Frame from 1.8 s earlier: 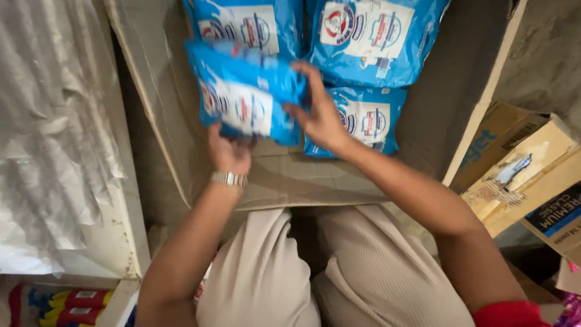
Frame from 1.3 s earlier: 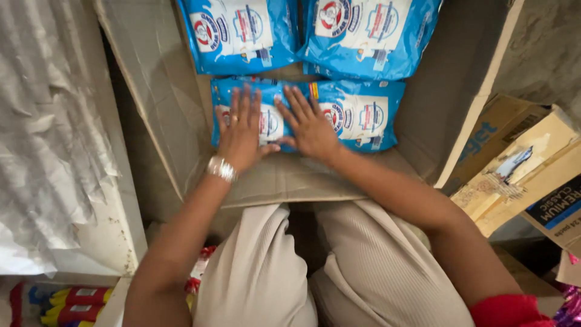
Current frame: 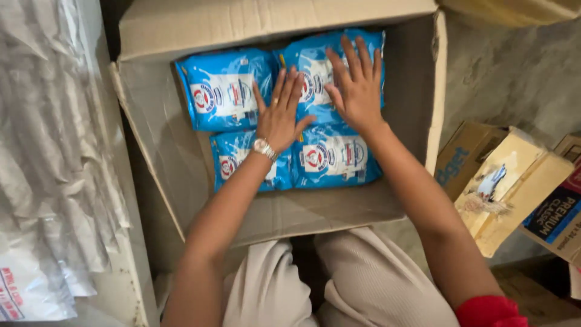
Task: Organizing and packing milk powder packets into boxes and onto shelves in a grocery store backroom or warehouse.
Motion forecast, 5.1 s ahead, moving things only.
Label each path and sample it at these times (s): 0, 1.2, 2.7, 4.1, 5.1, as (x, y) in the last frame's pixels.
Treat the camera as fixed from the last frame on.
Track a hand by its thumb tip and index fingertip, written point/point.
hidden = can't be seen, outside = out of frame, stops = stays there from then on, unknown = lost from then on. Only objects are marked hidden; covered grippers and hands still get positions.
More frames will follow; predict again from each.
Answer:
light blue milk powder packet: hidden outside outside (241, 157) (231, 132)
left hand: (316, 117)/(299, 74) outside outside (228, 160)/(210, 142) (242, 140)/(222, 114)
right hand: (322, 88)/(327, 54) (431, 64)/(456, 11) outside (265, 155)/(274, 133) (244, 147)/(240, 115)

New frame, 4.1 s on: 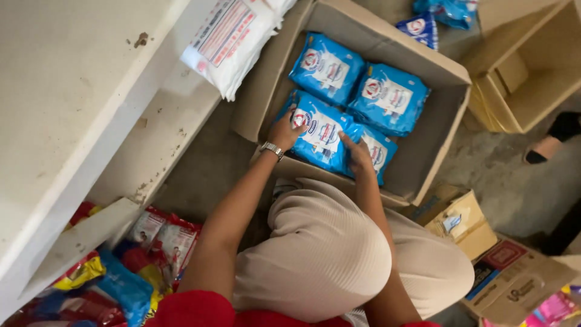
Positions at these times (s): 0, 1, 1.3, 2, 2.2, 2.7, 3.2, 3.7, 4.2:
light blue milk powder packet: (318, 130) (312, 115) (309, 114) (319, 124) (320, 124) (313, 115) (327, 120) (320, 114) (320, 114)
left hand: (308, 128)/(297, 113) (311, 126)/(314, 101) (313, 133)/(313, 103) (311, 113)/(283, 106) (310, 111)/(286, 112) (309, 119)/(313, 97) (295, 126)/(301, 117) (295, 122)/(299, 117) (290, 124)/(297, 115)
right hand: (341, 133)/(342, 129) (314, 129)/(329, 106) (312, 137)/(325, 110) (332, 134)/(349, 118) (332, 135)/(346, 116) (321, 128)/(330, 106) (341, 169)/(348, 151) (362, 158)/(364, 157) (369, 108)/(376, 107)

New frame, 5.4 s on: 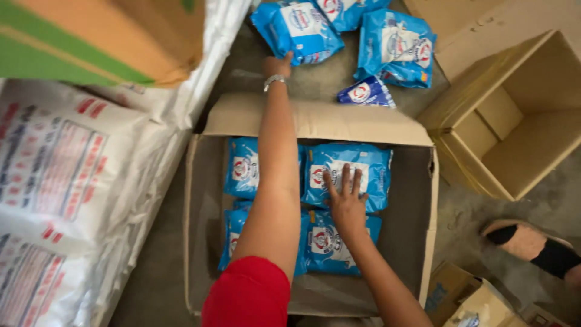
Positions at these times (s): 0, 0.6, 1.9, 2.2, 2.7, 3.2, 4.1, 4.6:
light blue milk powder packet: (298, 31) (271, 215) (282, 285) (253, 223) (237, 208) (243, 222) stops
left hand: (292, 49)/(280, 62) (293, 190)/(285, 186) (276, 273)/(265, 242) (239, 213)/(214, 189) (261, 207)/(251, 179) (259, 242)/(248, 215) (269, 244)/(262, 213) (287, 237)/(278, 200)
right hand: (327, 198)/(325, 170) (361, 202)/(356, 191) (317, 243)/(306, 231) (294, 210)/(311, 183) (271, 209)/(264, 186) (305, 248)/(311, 224) (324, 233)/(332, 210) (311, 235)/(326, 211)

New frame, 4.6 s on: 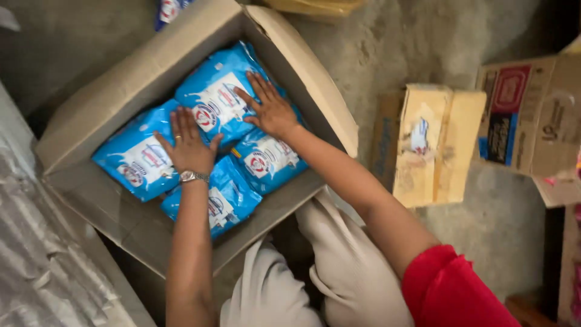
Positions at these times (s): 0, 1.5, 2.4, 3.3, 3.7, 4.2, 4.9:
light blue milk powder packet: outside outside outside outside outside outside (164, 236)
left hand: (225, 137)/(191, 110) (169, 20)/(167, 12) outside outside outside outside (146, 275)/(119, 252)
right hand: (244, 121)/(235, 87) (243, 57)/(232, 15) (233, 58)/(234, 40) (264, 311)/(264, 298) (291, 280)/(277, 252) (264, 303)/(218, 280) (211, 201)/(211, 174)

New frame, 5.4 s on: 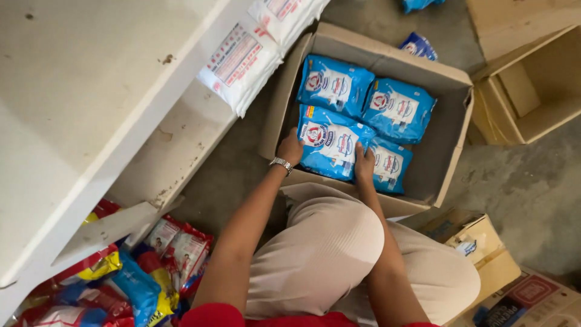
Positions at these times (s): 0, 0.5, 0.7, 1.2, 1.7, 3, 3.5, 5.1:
open cardboard box: (370, 118) (370, 118) (370, 118) (370, 118) (346, 135) (365, 138) (375, 151) (325, 135)
light blue milk powder packet: (331, 143) (317, 146) (316, 145) (334, 161) stops
small dark blue milk packet: (418, 46) (418, 46) (418, 46) (418, 46) (418, 46) (418, 46) (418, 46) (387, 16)
left hand: (304, 142)/(297, 131) (318, 142)/(316, 120) (319, 138)/(316, 118) (312, 173)/(308, 150) (282, 176)/(285, 162) (300, 184)/(301, 173) (323, 228)/(322, 222) (345, 222)/(340, 214)
right hand: (359, 143)/(358, 147) (320, 138)/(324, 117) (322, 134)/(325, 115) (402, 194)/(407, 187) (437, 231)/(439, 212) (416, 95)/(420, 95) (408, 86)/(398, 77) (398, 2)/(391, 3)

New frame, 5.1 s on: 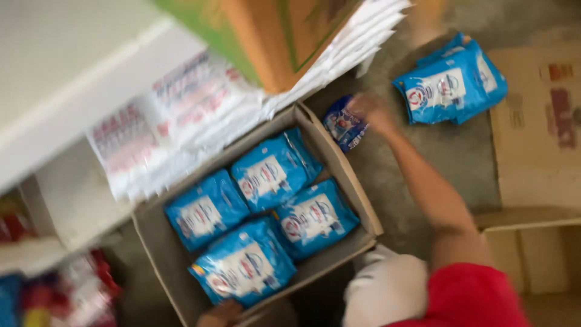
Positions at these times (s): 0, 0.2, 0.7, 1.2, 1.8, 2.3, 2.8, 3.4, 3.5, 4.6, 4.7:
open cardboard box: (256, 220) (227, 236) (189, 282) stops
light blue milk powder packet: (242, 265) (242, 265) (209, 309) (205, 309) (216, 314) (240, 292) (222, 302) (222, 302) (222, 302) (231, 297) (230, 305)
light blue milk powder packet: (442, 90) (442, 90) (418, 86) (368, 132) (271, 223) (277, 241) (217, 205) (238, 185) (223, 204) (212, 210) (212, 210)
small dark blue milk packet: (345, 123) (235, 236) stops
left hand: outside/(234, 314) outside/(221, 319) outside/(212, 303) (222, 322)/(215, 307) (194, 296)/(192, 290) (231, 289)/(223, 267) (168, 269)/(178, 244) (199, 221)/(176, 208) (201, 234)/(167, 224) (237, 279)/(226, 255) (236, 283)/(225, 258)
right hand: (359, 113)/(354, 110) (408, 78)/(431, 76) (426, 107)/(441, 88) unknown

